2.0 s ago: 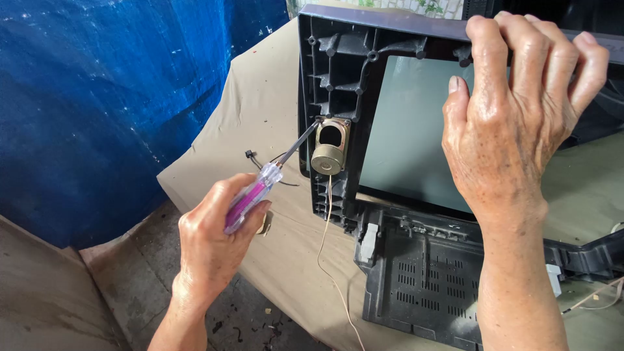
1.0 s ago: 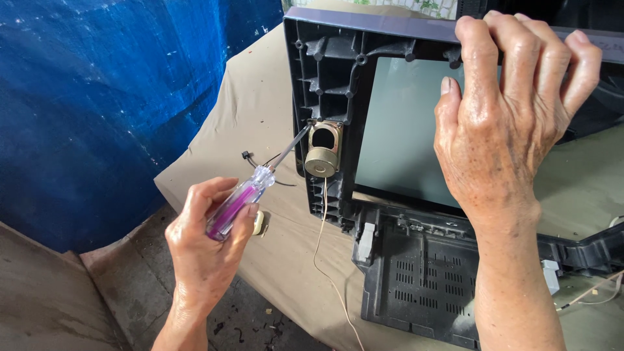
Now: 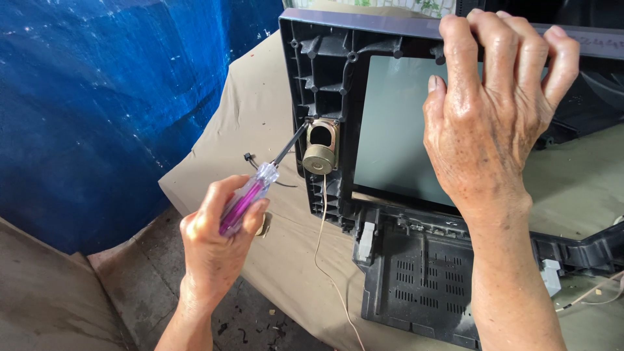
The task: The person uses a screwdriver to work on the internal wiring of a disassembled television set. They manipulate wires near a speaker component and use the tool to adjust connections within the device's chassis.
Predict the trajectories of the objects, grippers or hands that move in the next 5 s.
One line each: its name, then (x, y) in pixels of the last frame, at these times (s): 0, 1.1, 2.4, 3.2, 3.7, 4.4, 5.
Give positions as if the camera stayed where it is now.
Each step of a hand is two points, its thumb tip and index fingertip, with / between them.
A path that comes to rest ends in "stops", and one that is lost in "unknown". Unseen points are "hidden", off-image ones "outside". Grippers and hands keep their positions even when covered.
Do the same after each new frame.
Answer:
purple-handled screwdriver: (265, 175) (270, 175) (253, 173) (240, 221) (348, 289) (424, 345) (416, 348)
left hand: (264, 202)/(249, 190) (258, 191)/(264, 191) (236, 191)/(233, 172) (225, 254)/(220, 229) (325, 310)/(337, 291) outside outside
right hand: (446, 78)/(450, 28) (446, 76)/(450, 27) (450, 76)/(450, 33) (447, 78)/(452, 23) (473, 172)/(496, 128) outside/(401, 337) outside/(396, 343)

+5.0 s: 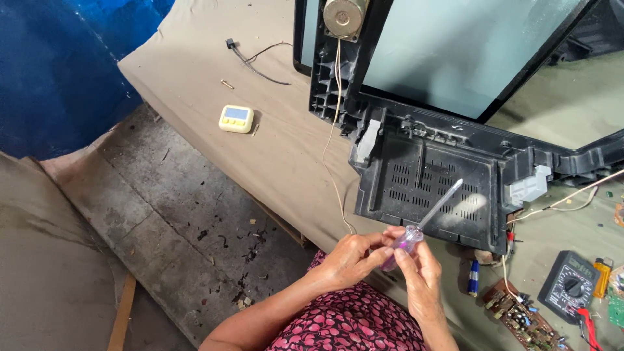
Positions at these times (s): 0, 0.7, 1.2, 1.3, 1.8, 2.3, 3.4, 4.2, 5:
purple-handled screwdriver: (413, 235) (460, 263) (495, 283) (521, 297) (584, 342) (575, 342) (567, 344) (563, 346) (573, 346)
left hand: (390, 250)/(393, 258) (394, 218)/(398, 220) (449, 244)/(452, 240) (476, 244)/(480, 240) (509, 260)/(512, 248) (493, 241)/(498, 240) (550, 241)/(545, 239) (524, 242)/(535, 238) (519, 253)/(529, 252)
right hand: (398, 250)/(393, 232) (449, 272)/(446, 272) (482, 295)/(479, 289) (508, 302)/(506, 294) (565, 343)/(566, 332) (557, 343)/(557, 334) (550, 346)/(550, 337) (547, 349)/(545, 341) (558, 348)/(553, 336)

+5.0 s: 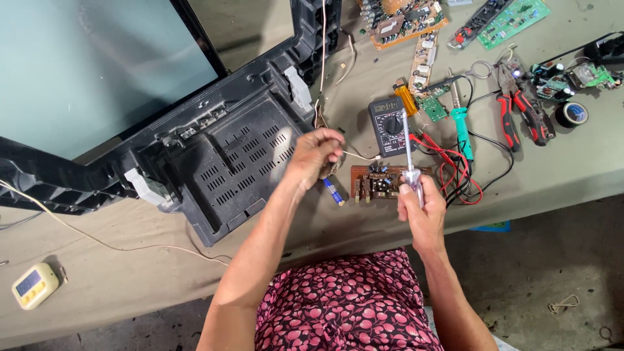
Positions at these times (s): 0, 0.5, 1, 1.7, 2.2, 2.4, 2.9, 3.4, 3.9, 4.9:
purple-handled screwdriver: (411, 175) (413, 176) (400, 177) (366, 156) (366, 153) (378, 135) (363, 116) (364, 113) (347, 148) (205, 228)
small red and clear screwdriver: (330, 136) (330, 136) (330, 136) (330, 136) (342, 129) (338, 136) stops
left hand: (337, 145)/(342, 138) (328, 147)/(329, 142) (306, 176)/(312, 175) (274, 205)/(279, 205) (278, 206)/(284, 206) (284, 202)/(290, 202) (285, 205)/(289, 202) (278, 208)/(283, 204) (251, 191)/(251, 183) (96, 231)/(95, 226)
right hand: (405, 187)/(399, 180) (407, 189)/(403, 183) (394, 190)/(390, 185) (368, 168)/(369, 153) (368, 166)/(368, 153) (375, 147)/(376, 133) (361, 131)/(365, 122) (354, 130)/(359, 119) (337, 166)/(333, 158) (212, 241)/(198, 238)

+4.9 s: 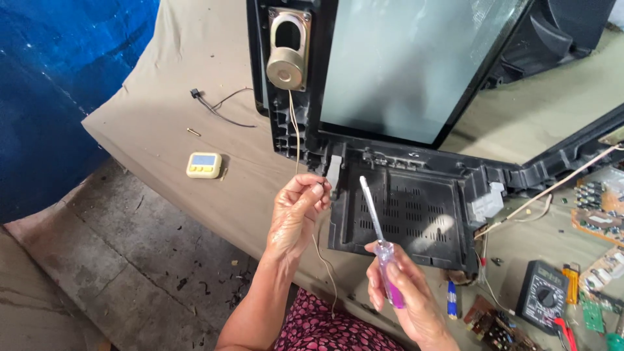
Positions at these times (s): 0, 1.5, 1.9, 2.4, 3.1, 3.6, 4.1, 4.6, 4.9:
purple-handled screwdriver: (384, 250) (345, 251) stops
left hand: (321, 187)/(321, 183) (317, 175)/(321, 175) (318, 174)/(322, 175) (317, 174)/(323, 175) (321, 174)/(325, 176) stops
right hand: (388, 265)/(367, 250) (350, 266)/(330, 255) (352, 266)/(332, 255) (351, 265)/(333, 255) (352, 264)/(333, 255) stops

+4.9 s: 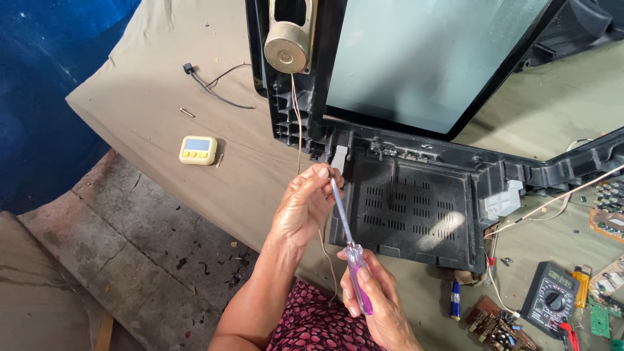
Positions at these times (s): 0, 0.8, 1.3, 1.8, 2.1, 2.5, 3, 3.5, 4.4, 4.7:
purple-handled screwdriver: (353, 253) (352, 254) (351, 255) (351, 255) (351, 254) (350, 252) (349, 249) (338, 227) (326, 169) (324, 159)
small dark screw: (331, 175) (329, 176) (327, 177) (327, 177) (328, 177) (326, 175) (327, 171) (314, 151) (306, 86) (306, 77)
left hand: (328, 171)/(327, 179) (327, 172)/(329, 177) (326, 173)/(327, 178) (326, 174)/(325, 181) (327, 172)/(325, 179) (325, 172)/(329, 176) (324, 169)/(333, 173) (312, 149)/(319, 154) (302, 150)/(310, 135) (299, 151)/(304, 137)
right hand: (360, 268)/(338, 257) (358, 270)/(337, 259) (357, 271)/(336, 260) (357, 270)/(335, 259) (357, 269)/(336, 258) (354, 270)/(334, 257) (354, 264)/(333, 254) (342, 241)/(324, 232) (331, 185)/(316, 174) (327, 169)/(313, 162)

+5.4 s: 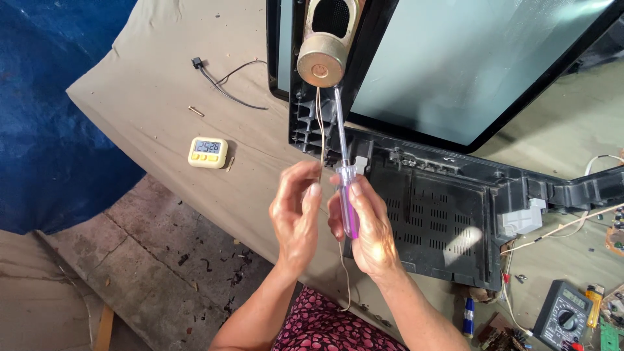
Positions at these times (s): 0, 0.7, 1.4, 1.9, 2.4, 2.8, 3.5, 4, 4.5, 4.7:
purple-handled screwdriver: (346, 174) (340, 171) (326, 168) (320, 165) stops
left hand: (316, 182)/(317, 163) (316, 220)/(338, 234) (318, 218)/(332, 212) (293, 205)/(321, 201) (311, 212)/(331, 191) (313, 204)/(326, 190) (322, 207)/(336, 194) (315, 202)/(326, 187) (332, 216)/(303, 171) (282, 208)/(300, 196)
right hand: (352, 188)/(333, 179) (352, 181)/(319, 184) (344, 174)/(315, 174) (335, 179)/(310, 177) (329, 177)/(308, 174) (328, 174)/(311, 171) (330, 171)/(318, 168) (323, 175)/(316, 171) (313, 173)/(302, 170) (325, 169)/(303, 167)

